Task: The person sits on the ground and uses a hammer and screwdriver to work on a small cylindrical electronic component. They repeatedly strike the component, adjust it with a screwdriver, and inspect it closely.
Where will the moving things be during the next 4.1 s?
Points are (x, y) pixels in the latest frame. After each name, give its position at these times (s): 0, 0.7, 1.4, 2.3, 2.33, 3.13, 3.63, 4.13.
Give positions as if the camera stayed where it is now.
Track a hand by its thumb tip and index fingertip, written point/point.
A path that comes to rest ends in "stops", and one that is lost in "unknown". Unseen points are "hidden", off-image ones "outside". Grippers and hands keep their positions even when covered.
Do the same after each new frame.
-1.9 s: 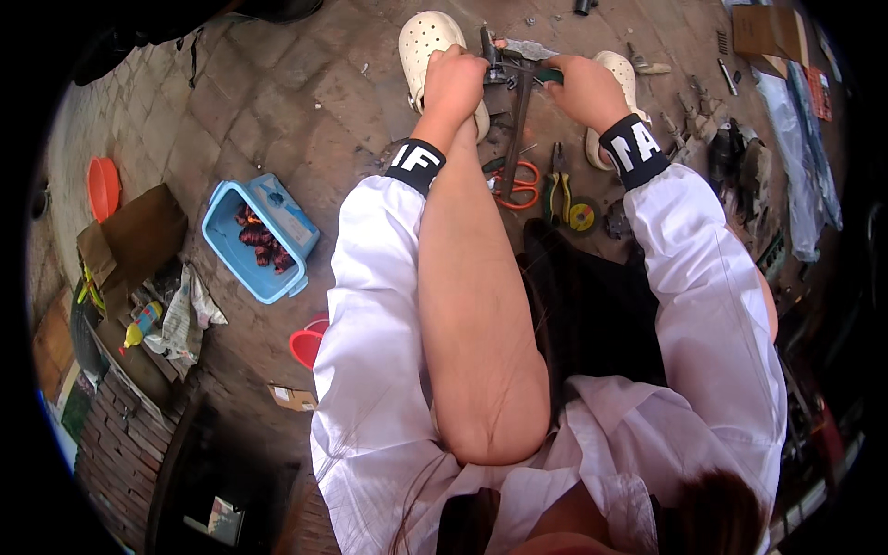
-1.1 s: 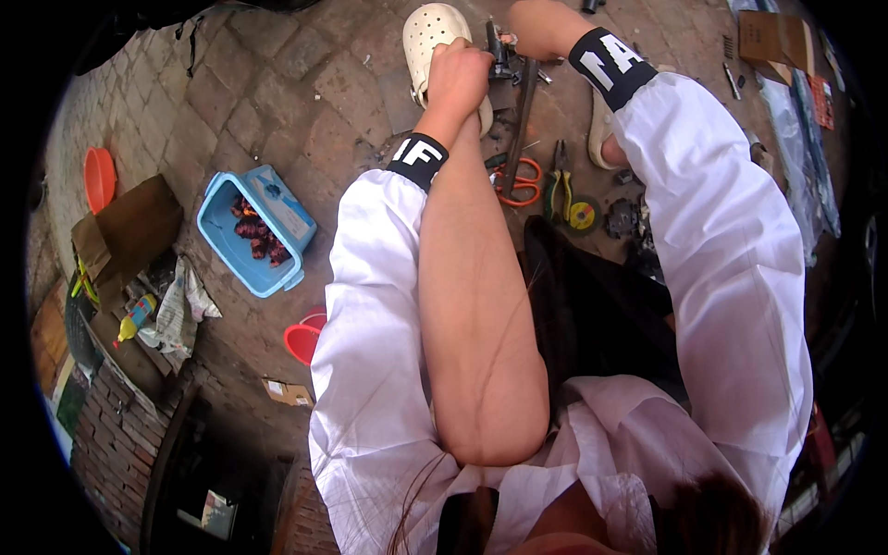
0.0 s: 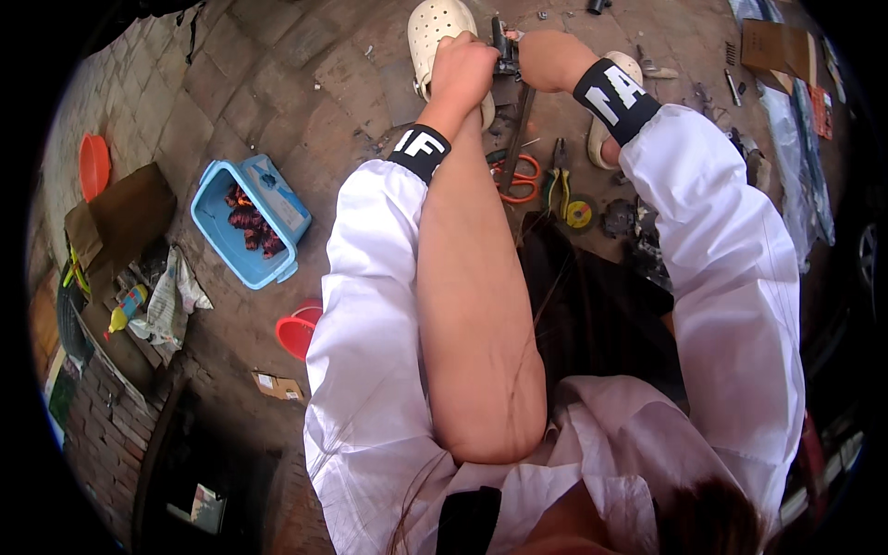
green-handled screwdriver: hidden (520, 66) (572, 92) stops
black plastic housing: (502, 53) (496, 59) (490, 59) (530, 46) (528, 45) (630, 5) outside outside
black cylindrical component with copper coil: hidden (488, 5) (488, 5) (488, 5) (488, 5) (488, 5) (482, 5) (468, 20)
left hand: (484, 62)/(491, 62) (475, 62)/(483, 54) (485, 77)/(495, 67) (515, 59)/(494, 10) (519, 59)/(499, 10) (496, 65)/(494, 37) (492, 68)/(496, 48) (486, 62)/(488, 50)
right hand: (531, 68)/(536, 64) (522, 84)/(530, 65) (500, 59)/(506, 65) (567, 54)/(568, 50) (565, 54)/(563, 50) (637, 29)/(631, 31) (478, 23)/(500, 20) (497, 25)/(497, 16)

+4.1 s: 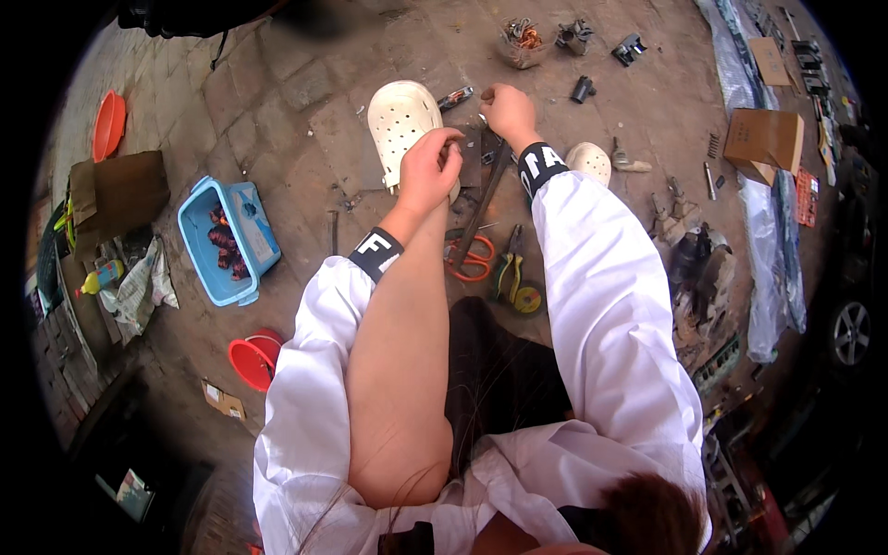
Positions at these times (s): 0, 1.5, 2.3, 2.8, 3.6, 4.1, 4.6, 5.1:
black cylindrical component with copper coil: (455, 99) (428, 480) (443, 483) (426, 470) (423, 481) (440, 487) (437, 478) (409, 465)
left hand: (454, 147)/(457, 136) (417, 554)/outside outside outside outside outside/(403, 540) outside (349, 552)/(353, 525)
right hand: (480, 108)/(482, 98) (450, 554)/outside outside (431, 532)/(409, 489) (435, 542)/(409, 512) (461, 547)/(436, 545) (477, 531)/(427, 530) (478, 552)/(401, 531)

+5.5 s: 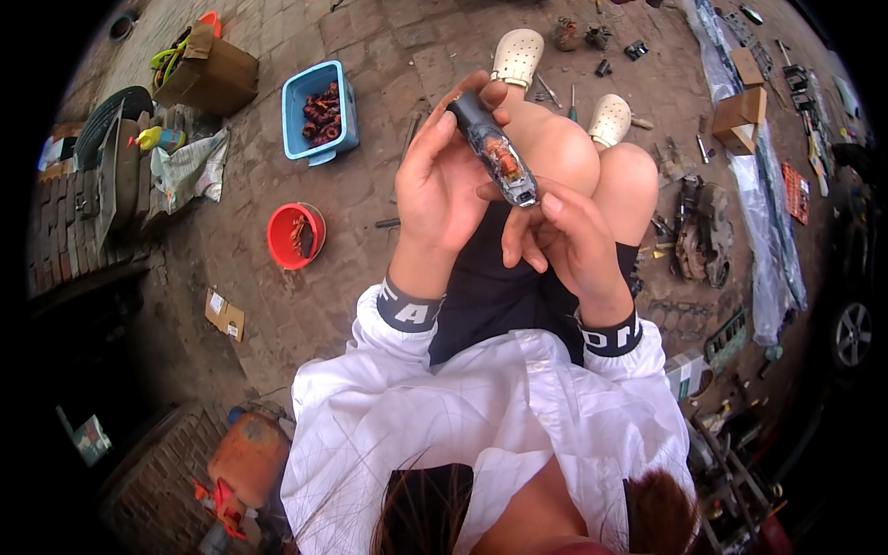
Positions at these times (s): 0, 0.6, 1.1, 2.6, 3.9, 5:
black cylindrical component with copper coil: (493, 148) (481, 163) (486, 174) (480, 155) (475, 174) (493, 170)
left hand: (442, 113)/(475, 79) (433, 133)/(480, 83) (440, 152)/(498, 93) (454, 163)/(459, 83) (471, 227)/(446, 137) (516, 206)/(484, 118)
right hand: (549, 193)/(491, 188) (528, 215)/(494, 198) (519, 224)/(497, 204) (526, 200)/(536, 178) (516, 215)/(532, 195) (532, 185)/(539, 155)

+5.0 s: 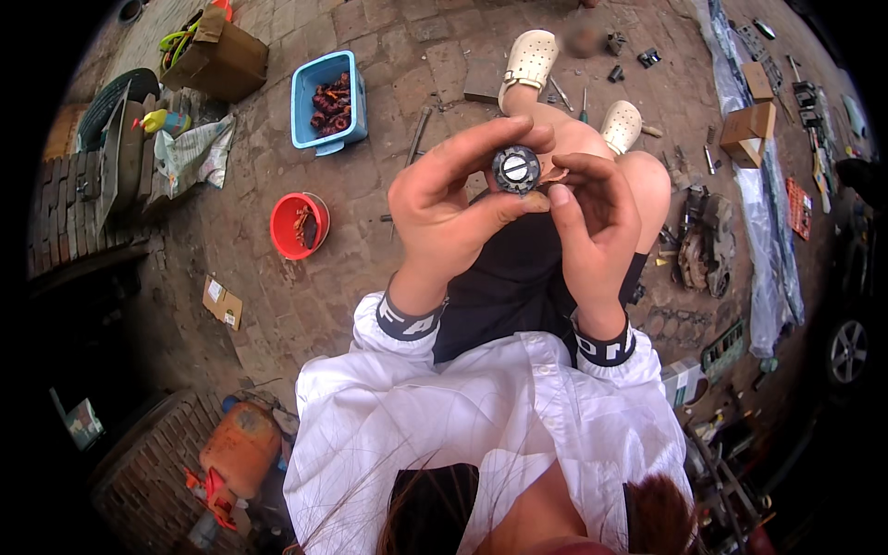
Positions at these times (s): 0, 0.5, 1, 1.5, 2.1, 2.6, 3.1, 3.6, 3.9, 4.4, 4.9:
black cylindrical component with copper coil: (516, 171) (529, 206) (504, 157) (509, 149) (528, 168) (524, 151) (535, 167) (543, 194) (565, 198) (537, 176) (552, 169)
left hand: (537, 208)/(512, 118) (543, 241)/(534, 153) (501, 173)/(476, 115) (464, 133)/(467, 98) (501, 176)/(494, 100) (498, 163)/(489, 114) (508, 173)/(489, 112) (572, 232)/(567, 146) (587, 242)/(595, 152) (528, 167)/(541, 116) (533, 159)/(539, 113)
right hand: (552, 188)/(561, 159) (560, 192)/(576, 158) (538, 191)/(566, 147) (531, 195)/(545, 144) (550, 199)/(577, 146) (542, 177)/(569, 127) (548, 188)/(568, 144) (589, 201)/(546, 173) (606, 197)/(550, 188) (576, 206)/(526, 217) (606, 193)/(543, 223)

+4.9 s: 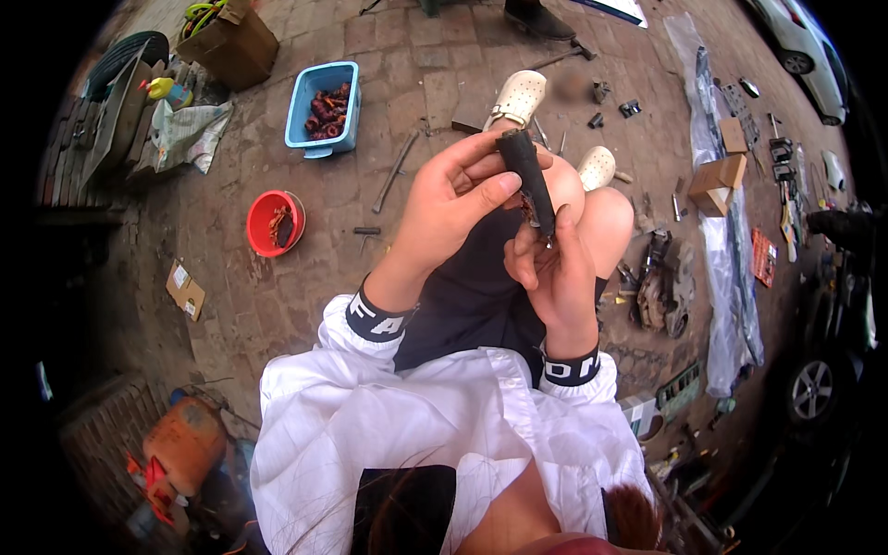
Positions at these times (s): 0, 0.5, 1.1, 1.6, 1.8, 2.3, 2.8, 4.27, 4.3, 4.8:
black cylindrical component with copper coil: (527, 183) (511, 175) (533, 176) (544, 177) (539, 173) (540, 169) (544, 171) (622, 225) (620, 224) (618, 231)
left hand: (513, 169)/(522, 134) (501, 166)/(500, 143) (512, 190)/(508, 139) (535, 232)/(514, 139) (539, 227)/(512, 137) (540, 225)/(513, 140) (542, 223)/(519, 143) (389, 133)/(380, 113) (385, 132)/(376, 112) (422, 92)/(449, 80)
right hand: (573, 210)/(514, 232) (537, 215)/(497, 218) (560, 211)/(509, 225) (560, 208)/(529, 193) (562, 205)/(545, 186) (553, 201)/(539, 188) (557, 199)/(529, 194) (627, 233)/(594, 229) (625, 233)/(593, 229) (622, 239)/(593, 234)

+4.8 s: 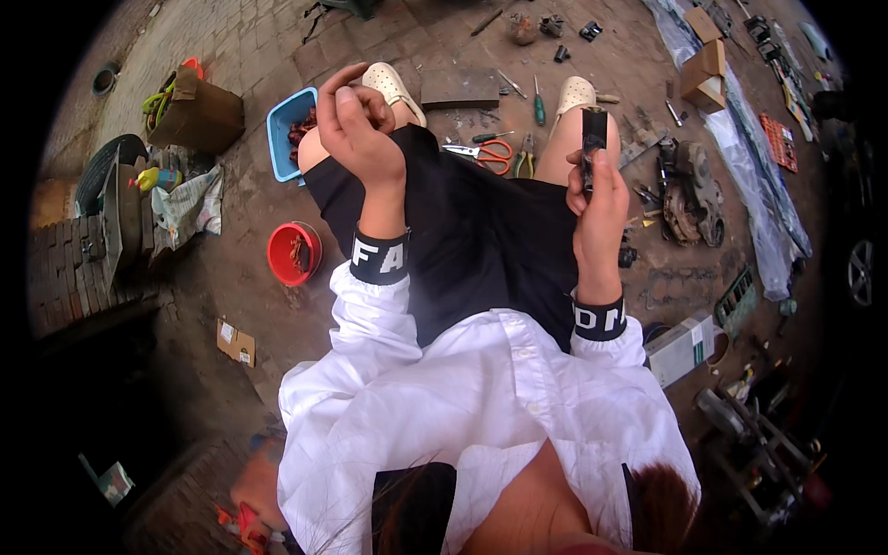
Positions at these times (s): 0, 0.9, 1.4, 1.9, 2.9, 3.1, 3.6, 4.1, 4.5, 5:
black cylindrical component with copper coil: (592, 144) (468, 101) (456, 92) (456, 92) (456, 92) (456, 92) hidden hidden hidden hidden
hammer with dark handle: (488, 21) (488, 21) (488, 21) (488, 21) (488, 21) (488, 21) (488, 21) outside outside (584, 25)
left hand: (344, 91)/(366, 70) (435, 122)/(428, 107) (436, 114)/(431, 97) (479, 111)/(475, 103) (473, 117)/(473, 108) (448, 26)/(443, 19) (467, 54)/(458, 46) (486, 26)/(475, 26) outside/(500, 3) (546, 97)/(533, 115)
right hand: (601, 151)/(571, 157) (466, 97)/(464, 107) (463, 92)/(468, 105) (601, 139)/(605, 116) (514, 114)/(521, 115) (512, 108)/(508, 113) (511, 129)/(507, 133) (522, 114)/(518, 117) (527, 82)/(521, 85) (573, 64)/(560, 65)

